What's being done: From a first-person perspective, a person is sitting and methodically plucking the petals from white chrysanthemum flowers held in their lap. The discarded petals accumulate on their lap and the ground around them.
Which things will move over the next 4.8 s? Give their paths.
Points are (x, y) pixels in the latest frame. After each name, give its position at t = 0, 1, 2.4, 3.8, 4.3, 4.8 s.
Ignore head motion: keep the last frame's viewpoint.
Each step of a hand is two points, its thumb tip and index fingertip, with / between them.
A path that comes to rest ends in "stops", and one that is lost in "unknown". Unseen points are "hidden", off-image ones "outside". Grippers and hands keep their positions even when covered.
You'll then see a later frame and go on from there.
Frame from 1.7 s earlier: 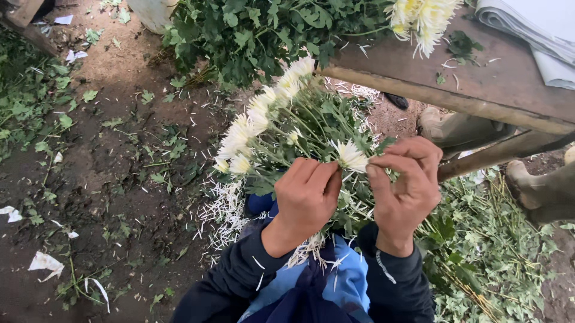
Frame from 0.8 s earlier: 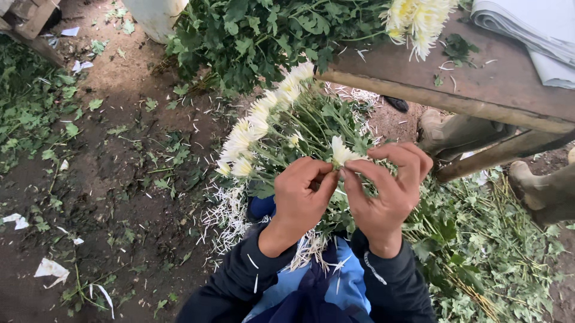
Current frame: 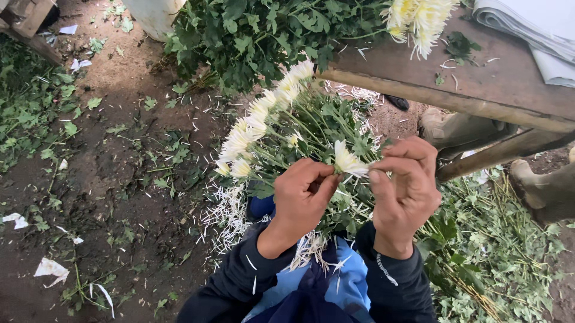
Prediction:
white chrysanthemum stem: (349, 161) (343, 171) (344, 197) (380, 196) (409, 142) (298, 134)
left hand: (338, 172)/(333, 177) (330, 174)/(332, 174) (331, 187)/(339, 188) (367, 193)/(370, 176) (274, 144)/(270, 138) (320, 171)/(323, 182)
right hand: (371, 169)/(371, 167) (357, 198)/(360, 190) (386, 191)/(374, 183) (351, 179)/(352, 160) (364, 179)/(378, 173) (337, 184)/(345, 147)

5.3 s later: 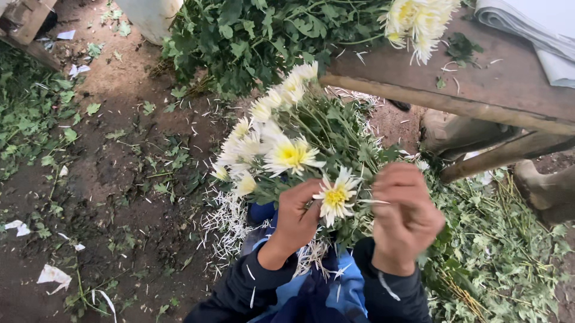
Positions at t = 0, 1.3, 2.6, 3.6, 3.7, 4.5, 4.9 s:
bunch of white chrysanthemums: (301, 139) (301, 139) (301, 139) (321, 135) (326, 130) (314, 145) (314, 145)
white chrysanthemum stem: (291, 155) (291, 155) (291, 155) (364, 73) (359, 76) (314, 127) (314, 127)
white chrysanthemum stem: (335, 197) (347, 219) (336, 186) (354, 104) (336, 103) hidden hidden
left hand: (323, 193)/(332, 192) (334, 207)/(347, 203) (326, 189)/(333, 195) (290, 136)/(282, 134) (282, 136)/(281, 133) (307, 195)/(317, 192) (308, 199)/(321, 193)
right hand: (378, 204)/(376, 196) (378, 201)/(362, 189) (350, 216)/(351, 167) (359, 181)/(370, 168) (362, 181)/(375, 168) (324, 200)/(324, 184) (344, 199)/(340, 196)

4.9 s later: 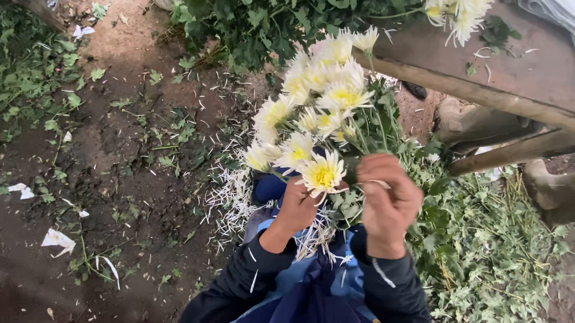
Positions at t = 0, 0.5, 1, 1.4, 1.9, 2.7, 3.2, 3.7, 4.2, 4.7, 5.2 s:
white chrysanthemum stem: (323, 175) (354, 203) (352, 213) (349, 219) (347, 212) (349, 204) (353, 203) (355, 200) (358, 201) (366, 206) (369, 210)
left hand: (326, 182)/(340, 177) (338, 196)/(346, 202) (347, 208)/(348, 209) (346, 214)/(349, 207) (338, 206)/(346, 205) (340, 200)/(339, 208) (343, 204)/(339, 209) (352, 200)/(354, 199) (347, 190)/(360, 188) (349, 206)/(361, 190) (351, 206)/(363, 193)
right hand: (369, 184)/(365, 180) (353, 180)/(359, 175) (360, 178)/(363, 178) (396, 168)/(396, 163) (378, 184)/(376, 184) (405, 219)/(403, 217) (391, 223)/(385, 215) (352, 229)/(357, 234) (373, 212)/(372, 205) (397, 228)/(395, 213) (383, 237)/(377, 239)

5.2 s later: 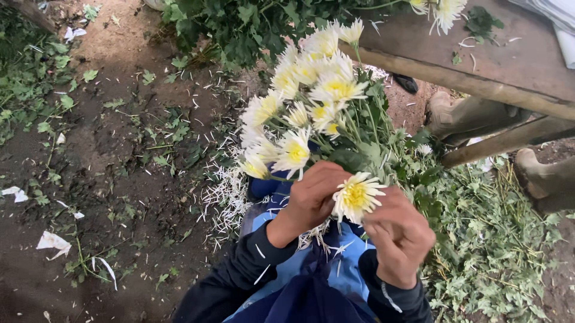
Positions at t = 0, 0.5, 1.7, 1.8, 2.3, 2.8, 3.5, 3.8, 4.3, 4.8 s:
bunch of white chrysanthemums: (328, 118) (328, 118) (351, 119) (360, 122) (320, 151) (308, 150) (293, 130) stops
white chrysanthemum stem: hidden hidden hidden hidden hidden hidden (329, 101) (349, 125) (355, 127) (350, 122)
left hand: (339, 192)/(351, 180) (262, 193)/(265, 185) (303, 168)/(296, 153) (321, 163)/(311, 146) (320, 155)/(312, 151) (312, 170)/(309, 162) (336, 123)/(345, 123) (333, 129)/(346, 136) (339, 133)/(349, 132) (348, 136)/(350, 140)
right hand: (371, 221)/(365, 223) (338, 179)/(334, 175) (391, 195)/(414, 164) (397, 193)/(413, 167) (398, 200)/(395, 180) (357, 168)/(361, 154) (353, 175)/(349, 159) (386, 154)/(385, 145) (381, 129)/(377, 128) (381, 129)/(383, 121)

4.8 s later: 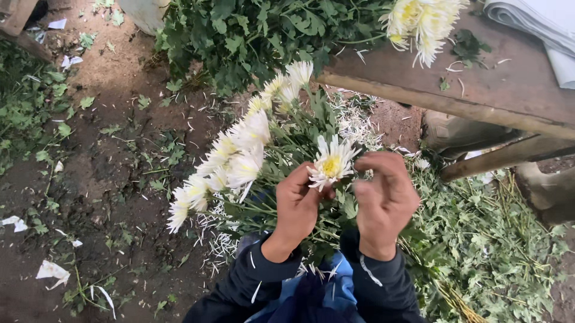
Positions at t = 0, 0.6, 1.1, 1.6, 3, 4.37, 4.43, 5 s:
white chrysanthemum stem: (332, 164) (332, 163) (349, 157) (352, 159) (379, 174) (381, 172) stops
left hand: (330, 178)/(332, 182) (333, 181)/(336, 180) (343, 181)/(341, 182) (342, 181)/(340, 180) (359, 196)/(360, 199) (360, 192)/(358, 201) (357, 191)/(355, 202) (362, 192)/(360, 200)
right hand: (360, 177)/(362, 168) (351, 176)/(349, 172) (367, 195)/(366, 189) (380, 187)/(380, 178) (455, 195)/(451, 192) (421, 187)/(421, 177) (448, 180)/(448, 174) (392, 179)/(390, 180)

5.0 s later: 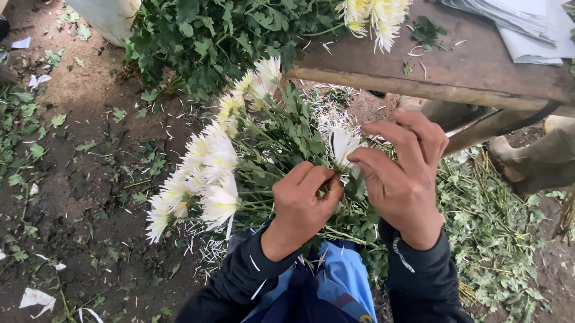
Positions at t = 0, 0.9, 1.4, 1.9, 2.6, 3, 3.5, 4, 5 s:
white chrysanthemum stem: (344, 148) (344, 151) (345, 154) (340, 163) (321, 191) (318, 195) (322, 199) stops
left hand: (333, 173)/(331, 181) (326, 175)/(327, 180) (326, 175)/(329, 180) (317, 175)/(320, 167) (306, 181)/(316, 176) (306, 184)/(316, 179) (307, 184)/(320, 179) stops
right hand: (354, 154)/(353, 156) (382, 155)/(384, 154) (362, 161)/(368, 163) (349, 188)/(356, 176) (350, 180)/(348, 176) (334, 181)/(331, 177) (349, 185)/(337, 173) (346, 183)/(334, 168) (379, 176)/(368, 169)

